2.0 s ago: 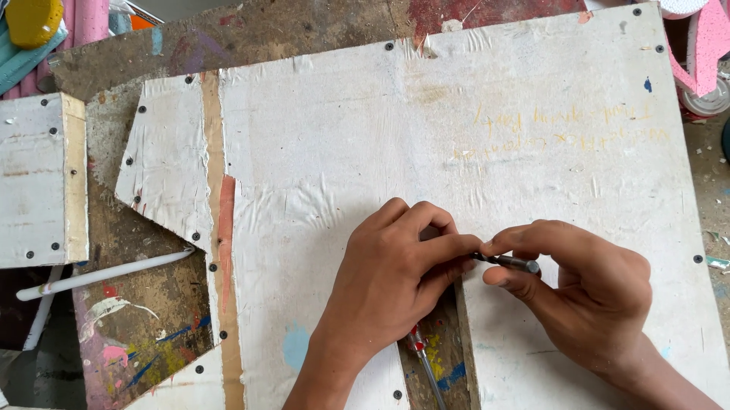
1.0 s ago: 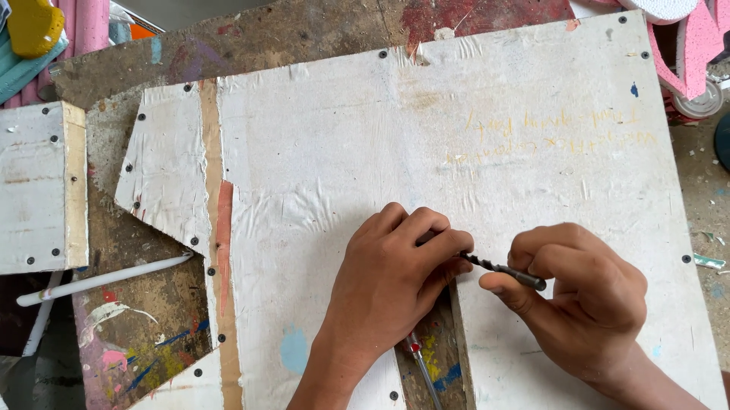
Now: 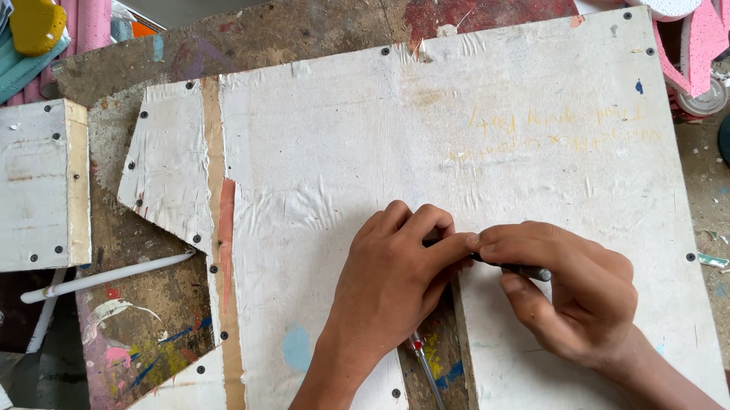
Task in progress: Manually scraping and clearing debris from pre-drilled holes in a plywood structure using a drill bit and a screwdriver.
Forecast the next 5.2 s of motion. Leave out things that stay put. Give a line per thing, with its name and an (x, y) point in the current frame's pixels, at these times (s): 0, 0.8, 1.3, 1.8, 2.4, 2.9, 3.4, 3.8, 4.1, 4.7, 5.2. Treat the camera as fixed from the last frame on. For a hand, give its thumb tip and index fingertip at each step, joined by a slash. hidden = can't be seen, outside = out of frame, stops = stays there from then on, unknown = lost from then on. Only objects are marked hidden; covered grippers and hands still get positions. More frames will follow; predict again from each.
black twist drill bit: (511, 266) (505, 259) (510, 257) (544, 289) (513, 252) (511, 229) (503, 250) (508, 245) (519, 256) (538, 282) (533, 270)
left hand: (457, 257)/(474, 244) (456, 259)/(476, 245) (457, 258)/(473, 248) (453, 260)/(478, 247) (461, 252)/(469, 241) (459, 257)/(474, 245) (460, 256)/(470, 244) (454, 247)/(468, 228) (465, 257)/(473, 245) stops
right hand: (511, 287)/(493, 255) (501, 273)/(482, 252) (483, 267)/(510, 254) (496, 267)/(494, 261) (527, 270)/(507, 241) (498, 263)/(529, 250) (499, 267)/(488, 250) (493, 259)/(498, 243) (484, 256)/(502, 256) (510, 294)/(493, 265) (503, 281)/(490, 269)

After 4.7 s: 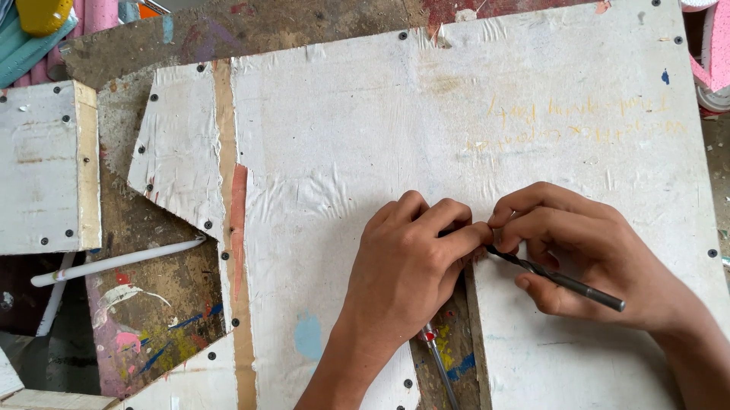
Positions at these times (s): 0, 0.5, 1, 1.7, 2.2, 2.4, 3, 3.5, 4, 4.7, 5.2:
black twist drill bit: (554, 277) (549, 264) (543, 250) (528, 221) (534, 218) (531, 215) (536, 212) (522, 215) (533, 224) (534, 229) (530, 240)
left hand: (470, 242)/(485, 234) (469, 243)/(484, 235) (470, 245)/(488, 235) (467, 245)/(485, 236) (473, 248)/(484, 235) (473, 246)/(485, 234) (470, 246)/(485, 236) (476, 249)/(487, 235) (483, 250)/(485, 237) (474, 244)/(494, 232) (463, 235)/(486, 209)
right hand: (525, 288)/(507, 258) (517, 275)/(505, 262) (500, 261)/(505, 248) (515, 252)/(507, 238) (514, 258)/(499, 236) (506, 255)/(499, 237) (498, 253)/(504, 234) (499, 257)/(504, 244) (504, 259)/(508, 252) (525, 242)/(505, 226) (521, 248)/(521, 234)

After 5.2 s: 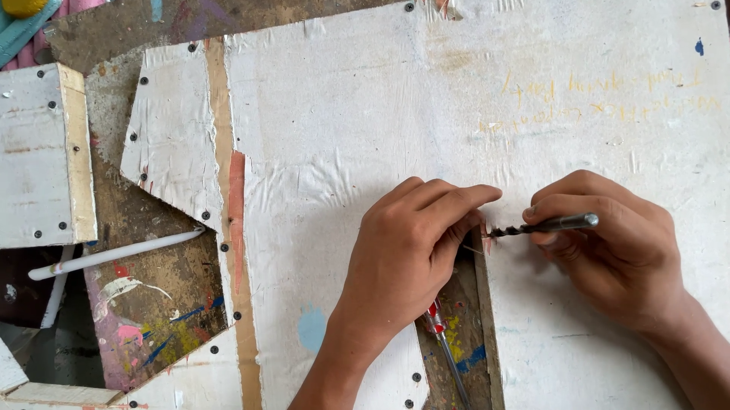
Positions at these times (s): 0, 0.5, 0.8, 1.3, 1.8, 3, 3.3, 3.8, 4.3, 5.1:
black twist drill bit: (542, 227) (541, 230) (533, 234) (538, 233) (536, 227) (532, 222) (537, 223) (548, 232) (538, 226) (527, 224)
left hand: (471, 222)/(495, 194) (492, 241)/(506, 227) (492, 236)/(500, 226) (481, 232)/(500, 180) (469, 219)/(474, 161) (465, 210)/(476, 168) (467, 211)/(475, 166) (463, 211)/(469, 168) (465, 209)/(476, 173) (470, 211)/(482, 176)
right hand: (531, 235)/(532, 221) (524, 238)/(535, 224) (550, 266)/(543, 221) (607, 229)/(612, 222) (570, 252)/(604, 239) (564, 232)/(605, 249) (546, 215)/(582, 267) (571, 226)/(597, 276) (588, 212)/(639, 209) (539, 222)/(581, 242)

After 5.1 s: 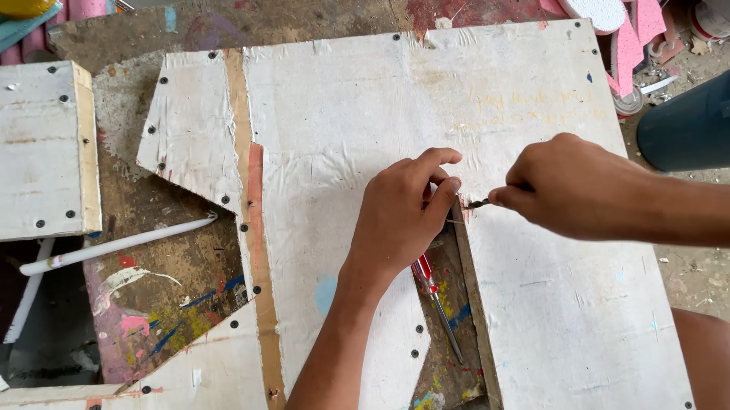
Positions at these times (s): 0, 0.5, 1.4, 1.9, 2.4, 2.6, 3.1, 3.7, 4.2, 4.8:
black twist drill bit: (487, 202) (475, 204) (481, 204) (475, 204) (471, 206) (470, 205) (477, 205) (494, 214) (493, 82) (488, 85)
left hand: (452, 184)/(458, 158) (451, 183)/(457, 159) (450, 182)/(456, 158) (447, 182)/(454, 161) (447, 182)/(455, 161) (447, 181)/(455, 160) (447, 180)/(456, 159) (448, 184)/(451, 156) (450, 202)/(466, 187) (448, 195)/(456, 185)
right hand: (497, 197)/(525, 213) (536, 197)/(501, 187) (484, 201)/(503, 228) (513, 178)/(542, 187) (524, 209)/(521, 204) (506, 214)/(511, 213) (487, 204)/(511, 214) (488, 201)/(499, 245) (504, 52)/(462, 59) (487, 51)/(450, 64)

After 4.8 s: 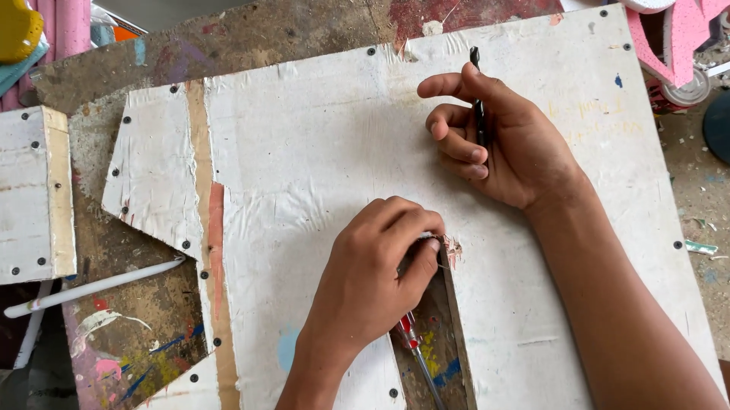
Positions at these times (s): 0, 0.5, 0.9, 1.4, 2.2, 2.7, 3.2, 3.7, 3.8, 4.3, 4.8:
black twist drill bit: (479, 110) (476, 109) (462, 111) (453, 115) (453, 117) (453, 116) (452, 110) (444, 127) (438, 127) (421, 144) (442, 221)
left hand: (431, 246)/(439, 236) (467, 253)/(460, 239) (455, 221)/(446, 225) (446, 216)/(447, 214) (448, 239)/(454, 234) (443, 223)/(447, 221) (436, 235)/(452, 216) (429, 206)/(426, 200) (439, 211)/(427, 194) (414, 196)/(412, 171) (432, 216)/(435, 207)
right hand: (477, 68)/(430, 87) (475, 65)/(431, 81) (471, 75)/(428, 83) (468, 78)/(425, 89) (468, 82)/(424, 91) (469, 79)/(423, 92) (469, 74)/(420, 86) (446, 108)/(415, 105) (441, 112)/(427, 109) (461, 95)/(431, 117) (470, 84)/(435, 101)

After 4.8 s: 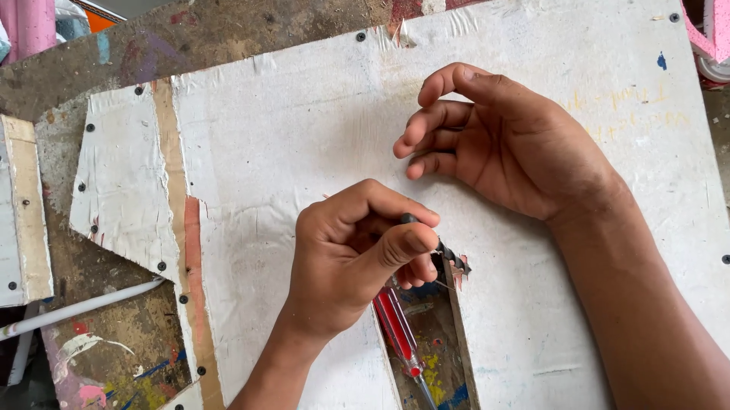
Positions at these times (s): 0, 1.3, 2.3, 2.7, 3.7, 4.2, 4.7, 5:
black twist drill bit: (437, 245) (480, 267) (473, 257) (477, 246) (449, 216) (456, 207) (459, 210) (458, 218)
left hand: (423, 242)/(430, 225) (503, 288)/(484, 272) (508, 291)/(470, 266) (505, 287)/(483, 262) (453, 226)/(467, 215) (463, 222)/(472, 206) (462, 223)/(472, 204) (467, 231)/(479, 207)
right hand: (470, 75)/(429, 98) (461, 83)/(424, 108) (470, 85)/(433, 106) (461, 97)/(424, 120) (463, 129)/(338, 180) (487, 131)/(348, 166) (488, 132)/(353, 170) (456, 134)/(341, 168)

